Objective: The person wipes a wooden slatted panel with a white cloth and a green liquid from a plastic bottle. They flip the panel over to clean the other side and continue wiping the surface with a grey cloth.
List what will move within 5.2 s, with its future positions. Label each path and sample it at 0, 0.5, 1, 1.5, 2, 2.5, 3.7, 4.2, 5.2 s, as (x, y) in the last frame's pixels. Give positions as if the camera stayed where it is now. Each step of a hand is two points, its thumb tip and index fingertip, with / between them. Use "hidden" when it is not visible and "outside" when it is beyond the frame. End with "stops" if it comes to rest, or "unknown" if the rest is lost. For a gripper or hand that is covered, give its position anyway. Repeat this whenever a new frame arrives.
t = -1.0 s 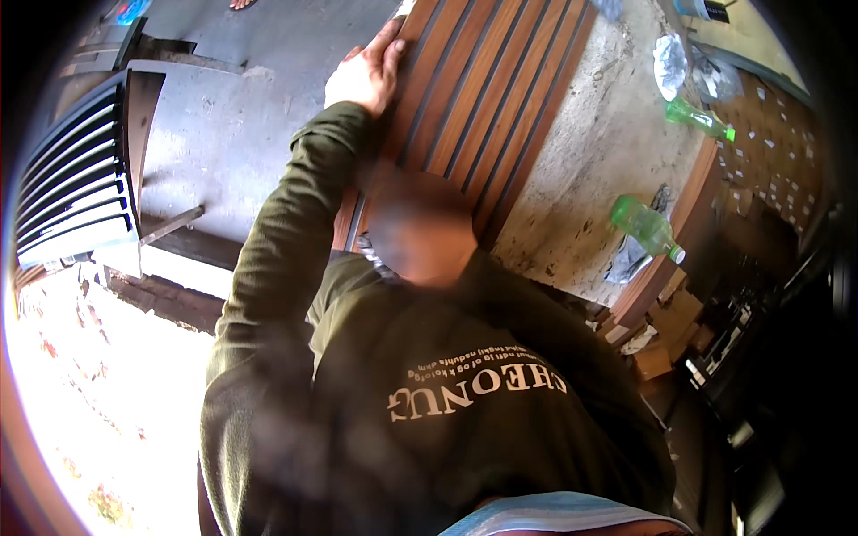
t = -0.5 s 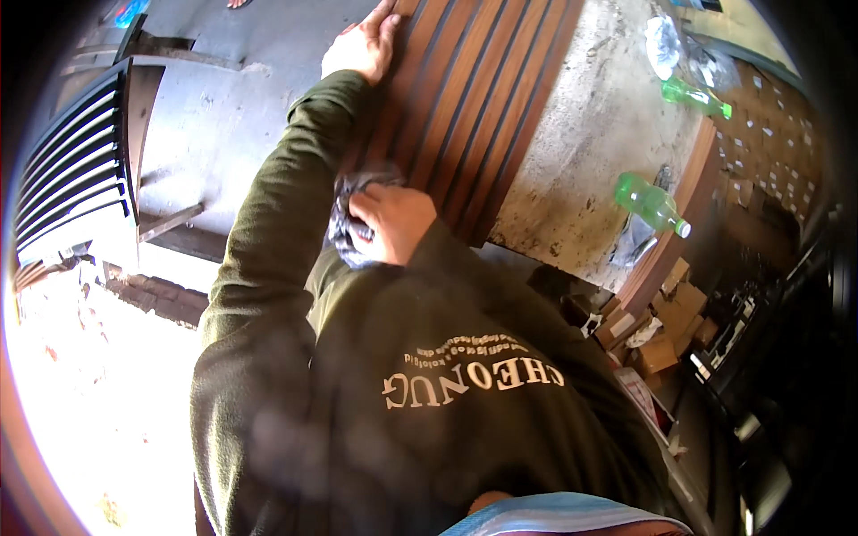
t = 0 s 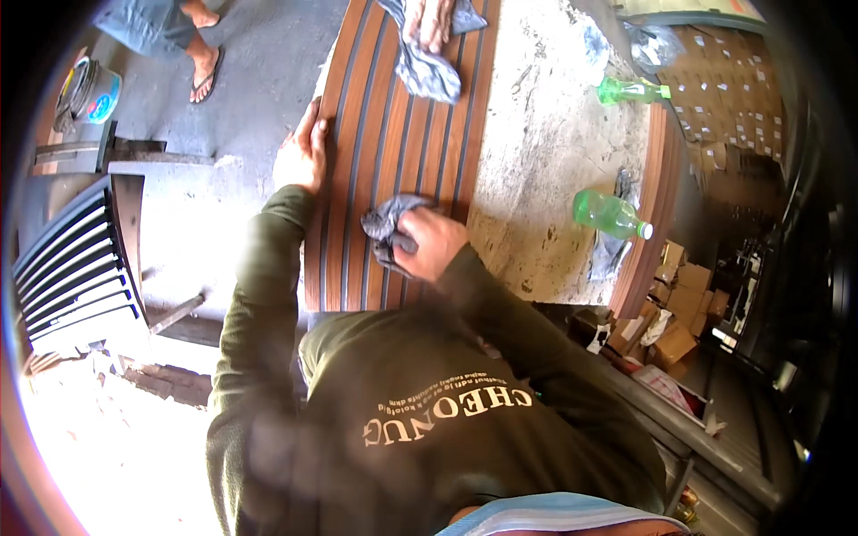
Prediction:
crumpled dark grey cloth: (391, 228) (396, 200) (407, 232) (410, 253) (391, 277) (363, 286) (424, 292) (530, 149) (530, 149)
white cloth: (610, 244) (610, 244) (610, 244) (610, 244) (610, 244) (610, 244) (610, 244) (610, 244) (515, 242)
left hand: (320, 122)/(314, 103) (322, 129)/(314, 107) (322, 125)/(314, 106) (320, 119)/(311, 101) (316, 110)/(306, 95) (315, 110)/(305, 96) (303, 112)/(295, 95) (263, 165)/(252, 147) (301, 165)/(283, 140)
right hand: (404, 229)/(401, 204) (412, 192)/(410, 170) (422, 209)/(420, 189) (416, 253)/(422, 235) (399, 294)/(394, 268) (378, 303)/(372, 282) (438, 310)/(446, 294) (579, 245)/(621, 228) (512, 286)/(543, 230)

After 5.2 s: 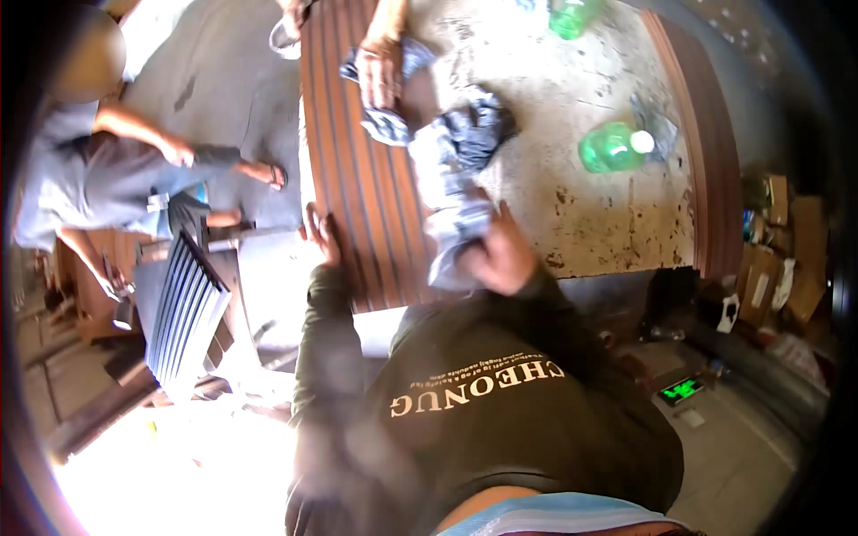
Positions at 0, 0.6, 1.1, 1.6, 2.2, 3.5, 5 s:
white cloth: (450, 208) (377, 169) (347, 108) (370, 127) (398, 150) (408, 262) (396, 265)
left hand: (327, 214)/(310, 201) (337, 224)/(325, 205) (336, 226)/(326, 206) (338, 226)/(327, 206) (335, 230)/(325, 214) (339, 220)/(332, 204) (401, 228)/(371, 209)
right hand: (475, 251)/(487, 186) (376, 168)/(367, 135) (336, 112)/(335, 80) (357, 128)/(356, 96) (398, 152)/(395, 119) (398, 273)/(378, 241) (439, 229)/(419, 221)

